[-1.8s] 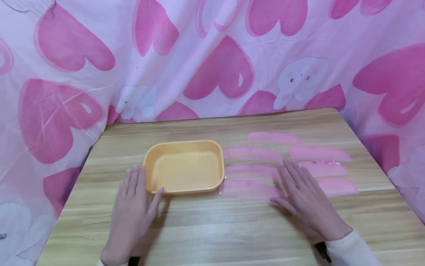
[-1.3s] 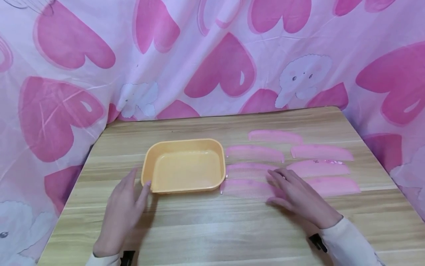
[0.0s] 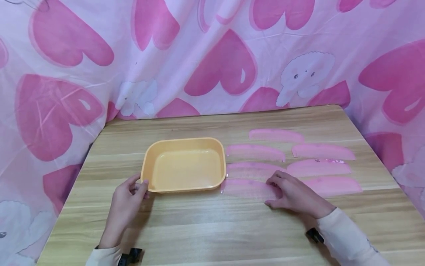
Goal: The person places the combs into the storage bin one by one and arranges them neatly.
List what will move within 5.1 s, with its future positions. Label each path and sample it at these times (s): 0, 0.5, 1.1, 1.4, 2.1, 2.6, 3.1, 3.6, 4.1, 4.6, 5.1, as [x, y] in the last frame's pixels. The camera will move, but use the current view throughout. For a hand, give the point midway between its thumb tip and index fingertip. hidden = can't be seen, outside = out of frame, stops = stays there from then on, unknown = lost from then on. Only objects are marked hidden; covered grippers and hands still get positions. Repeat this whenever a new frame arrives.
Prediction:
pink plastic comb: [252, 188] [253, 188] [258, 183] [260, 174] [240, 152] [211, 148] [189, 154] [181, 165] [183, 170] stops
right hand: [268, 196] [269, 197] [276, 191] [279, 182] [259, 158] [230, 153] [208, 156] [198, 166] [200, 171] stops

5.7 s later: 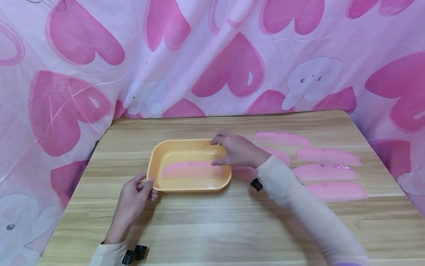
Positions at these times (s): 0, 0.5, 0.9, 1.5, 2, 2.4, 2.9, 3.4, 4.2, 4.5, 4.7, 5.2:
pink plastic comb: [246, 173] [246, 173] [246, 173] [246, 173] [246, 173] [265, 174] [265, 175] [266, 172] [267, 161] [264, 159] [257, 158] [229, 155]
right hand: [212, 156] [242, 154] [258, 159] [271, 171] [272, 176] [273, 176] [274, 178] [276, 175] [279, 163] [273, 160] [267, 158] [242, 154]

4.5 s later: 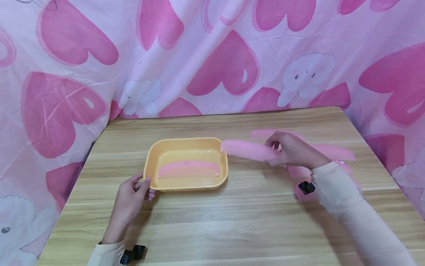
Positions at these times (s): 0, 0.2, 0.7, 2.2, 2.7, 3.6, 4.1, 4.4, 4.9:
pink plastic comb: [252, 151] [244, 149] [218, 148] [184, 163] [187, 167] stops
right hand: [269, 156] [262, 154] [238, 152] [200, 165] [202, 168] stops

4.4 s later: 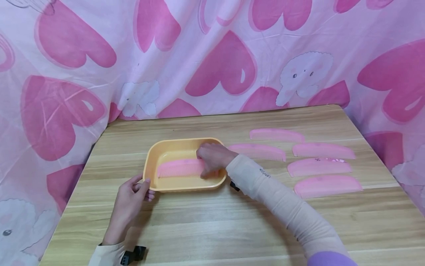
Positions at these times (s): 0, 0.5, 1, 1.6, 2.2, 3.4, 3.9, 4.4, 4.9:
right hand: [203, 171] [202, 169] [207, 153] [229, 144] [249, 145] [259, 153] [261, 155] [266, 156] [268, 158]

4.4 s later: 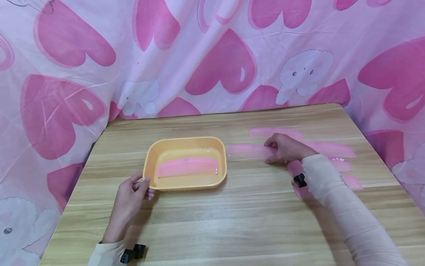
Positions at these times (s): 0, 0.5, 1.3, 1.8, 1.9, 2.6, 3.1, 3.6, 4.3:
pink plastic comb: [256, 152] [257, 153] [253, 140] [235, 136] [230, 136] [195, 146] [188, 156] [186, 161] [187, 167]
right hand: [266, 155] [268, 156] [268, 144] [251, 140] [247, 140] [214, 148] [205, 156] [202, 161] [202, 168]

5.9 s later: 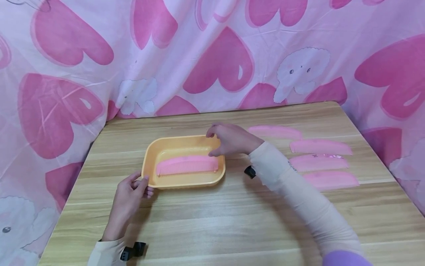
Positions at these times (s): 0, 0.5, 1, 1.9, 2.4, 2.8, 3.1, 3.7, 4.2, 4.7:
pink plastic comb: [329, 180] [329, 180] [329, 180] [329, 180] [329, 180] [323, 183] [319, 183] [314, 182] [308, 184] [295, 183]
right hand: [208, 147] [239, 136] [271, 136] [315, 161] [330, 176] [333, 182] [333, 183] [331, 183] [326, 187] [314, 187]

